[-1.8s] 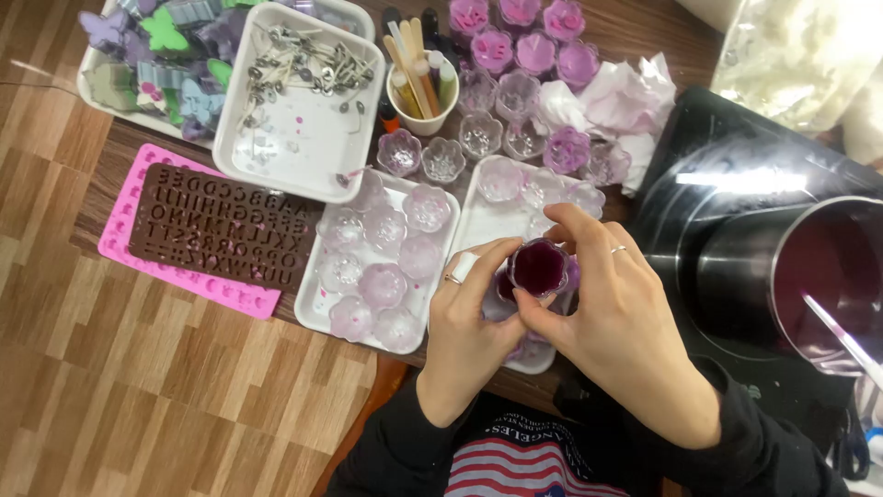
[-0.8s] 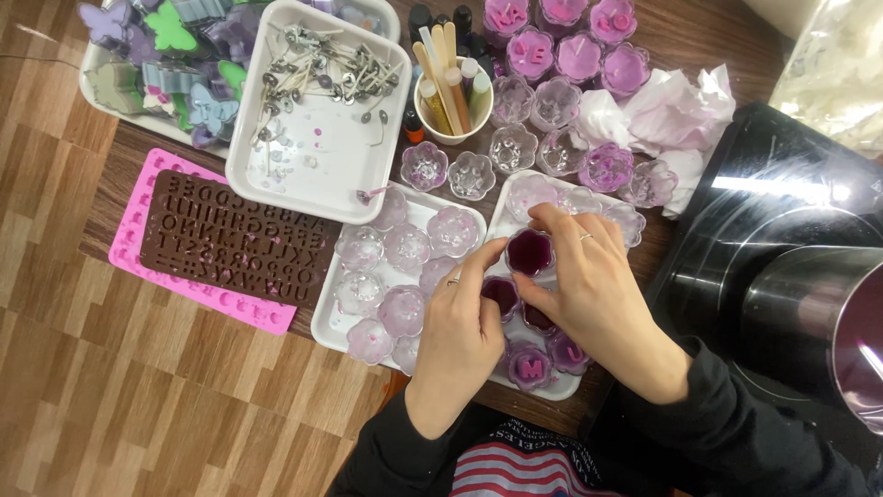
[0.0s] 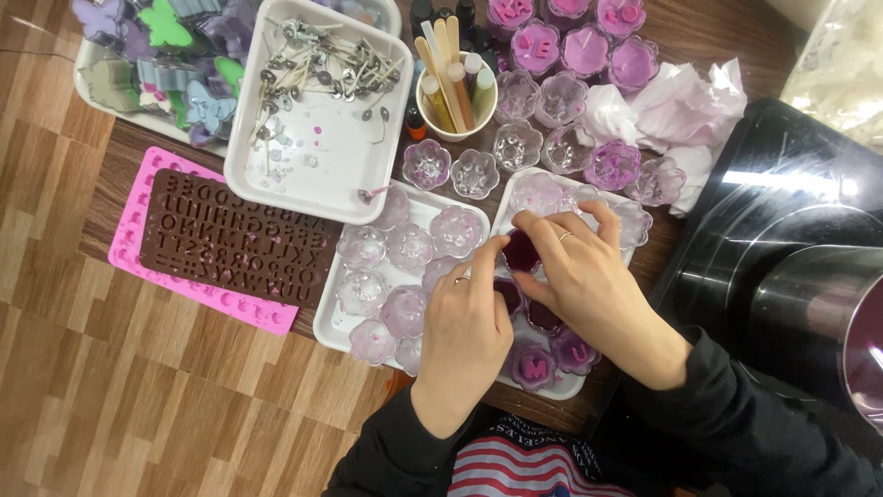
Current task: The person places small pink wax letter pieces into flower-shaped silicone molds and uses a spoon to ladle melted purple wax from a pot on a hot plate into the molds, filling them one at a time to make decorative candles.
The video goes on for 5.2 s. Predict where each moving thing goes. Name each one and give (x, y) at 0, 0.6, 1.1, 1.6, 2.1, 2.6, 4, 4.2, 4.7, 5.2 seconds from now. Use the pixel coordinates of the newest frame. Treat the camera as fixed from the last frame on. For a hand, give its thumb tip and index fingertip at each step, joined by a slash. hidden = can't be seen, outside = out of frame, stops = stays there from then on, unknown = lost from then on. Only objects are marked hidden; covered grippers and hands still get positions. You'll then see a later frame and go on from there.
flower-shaped cup of dark liquid wax: (521, 250) (517, 255) (546, 259) (556, 259) stops
pink flower-shaped candle: (585, 50) (585, 50) (585, 50) (585, 50) (585, 50) (599, 56) (743, 392) (717, 389) (690, 377) (696, 370)
left hand: (488, 294)/(498, 235) (490, 291)/(497, 238) (536, 280)/(544, 230) (607, 195)/(611, 88) (610, 112)/outside (612, 110)/outside (762, 456)/(769, 400) (729, 441)/(732, 388) (699, 424)/(691, 373) (708, 416)/(711, 346)
right hand: (516, 277)/(518, 220) (519, 279)/(517, 230) (569, 252)/(576, 216) (650, 90)/(661, 47) (650, 65)/(655, 3) (638, 52)/(624, 8) (803, 473)/(812, 411) (761, 454)/(766, 398) (722, 423)/(725, 378) (803, 432)/(856, 350)

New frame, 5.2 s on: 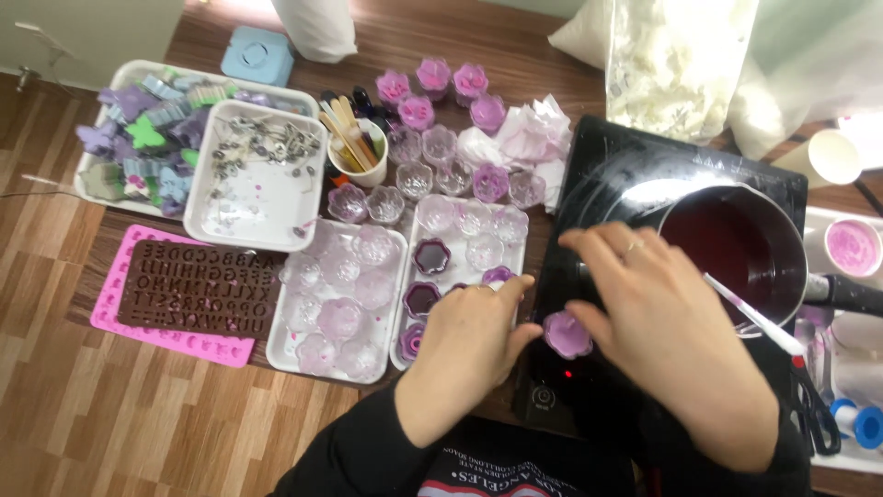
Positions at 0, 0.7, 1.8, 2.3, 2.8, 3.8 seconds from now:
purple flower-shaped candle: (487, 112) (479, 107) (474, 94) (556, 233) (647, 354) (607, 347)
left hand: (536, 333)/(526, 279) (478, 164)/(436, 97) (474, 156)/(443, 83) (547, 296)/(532, 222) (595, 402)/(601, 302) (583, 366)/(606, 312)
right hand: (570, 310)/(567, 239) (475, 120)/(489, 93) (463, 107)/(490, 72) (547, 256)/(563, 215) (639, 385)/(658, 330) (611, 379)/(625, 330)

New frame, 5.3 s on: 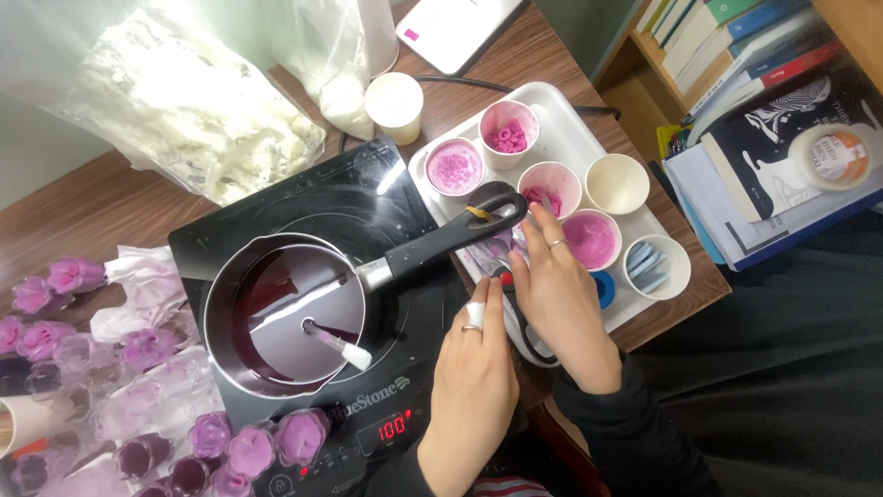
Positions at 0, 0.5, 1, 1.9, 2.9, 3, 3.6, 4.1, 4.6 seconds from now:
paper cup with a few pink wax letters: (549, 192) (543, 194) (556, 196) (399, 413) (347, 431) stops
metal tweezers: (546, 206) (546, 206) (554, 210) (409, 383) (363, 417) stops
left hand: (493, 348)/(488, 280) (502, 334)/(498, 268) (502, 322)/(487, 269) (403, 464)/(358, 393) (338, 491)/(294, 458) (382, 485)/(344, 454) (513, 345)/(496, 277) (503, 326)/(480, 268) (498, 313)/(469, 259)
right hand: (512, 254)/(528, 223) (512, 252)/(524, 217) (532, 259)/(537, 229) (442, 466)/(428, 448) (424, 468)/(409, 443) (445, 452)/(435, 429) (528, 251)/(528, 234) (491, 204)/(491, 179) (483, 200)/(492, 173)

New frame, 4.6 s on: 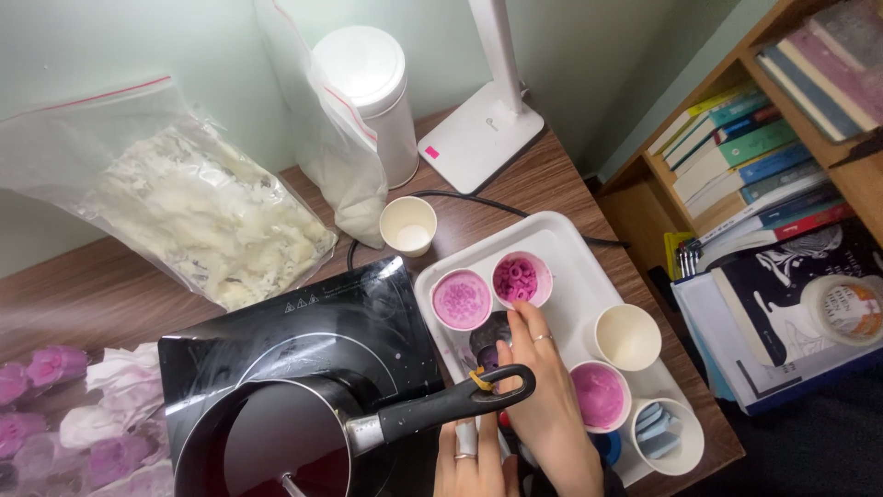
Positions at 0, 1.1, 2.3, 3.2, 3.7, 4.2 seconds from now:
paper cup full of pink wax letters: (521, 280) outside outside outside outside outside
left hand: (510, 460)/(482, 397) outside outside outside outside outside
right hand: (505, 344)/(516, 310) outside outside outside outside outside

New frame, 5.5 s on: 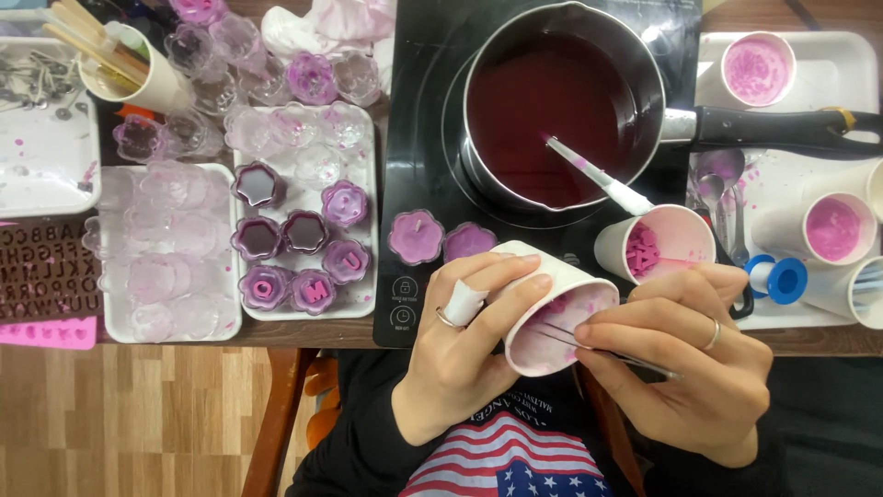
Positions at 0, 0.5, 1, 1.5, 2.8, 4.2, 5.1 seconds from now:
paper cup full of pink wax letters: (555, 315) (506, 316) (466, 319) (414, 345) (410, 337) (414, 341) (403, 331)
metal tweezers: (607, 351) (566, 329) (515, 339) (532, 292) (509, 239) (515, 263) (451, 348)
left hand: (561, 339)/(545, 275) (521, 333)/(491, 292) (473, 335)/(450, 295) (440, 367)/(365, 296) (421, 368)/(384, 291) (425, 375)/(386, 293) (420, 350)/(372, 300)
right hand: (567, 345)/(591, 328) (534, 330)/(545, 313) (474, 335)/(489, 319) (529, 302)/(521, 289) (496, 238)/(499, 225) (495, 250)/(503, 248) (432, 345)/(435, 326)

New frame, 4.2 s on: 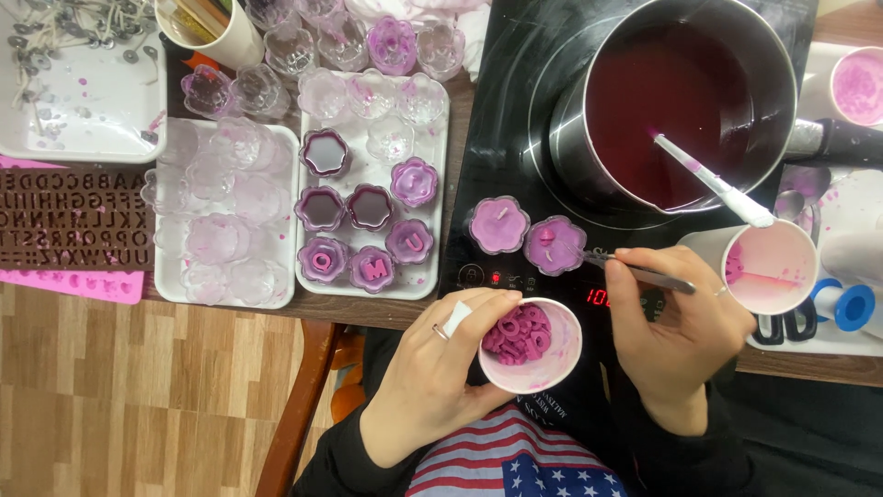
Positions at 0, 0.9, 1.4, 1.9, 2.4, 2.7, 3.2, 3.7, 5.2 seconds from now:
paper cup full of pink wax letters: (530, 344) (520, 332) (516, 332) (513, 332) (514, 332) (517, 330) (515, 326) (519, 326) (526, 332)
metal tweezers: (637, 271) (578, 358) (590, 338) (587, 328) (601, 333) (567, 366) (545, 341) (560, 365) (530, 349)
left hand: (530, 378)/(513, 293) (525, 352)/(502, 300) (518, 351)/(498, 304) (517, 348)/(498, 309) (517, 351)/(493, 302) (524, 353)/(499, 301) (518, 344)/(508, 305) (519, 350)/(504, 299) (522, 349)/(506, 293)
right hand: (614, 255)/(626, 254) (550, 350)/(565, 333) (564, 328)/(577, 315) (563, 324)/(576, 314) (572, 324)/(593, 310) (539, 360)/(551, 348) (535, 340)/(544, 337) (534, 354)/(548, 353) (530, 358)/(542, 354)

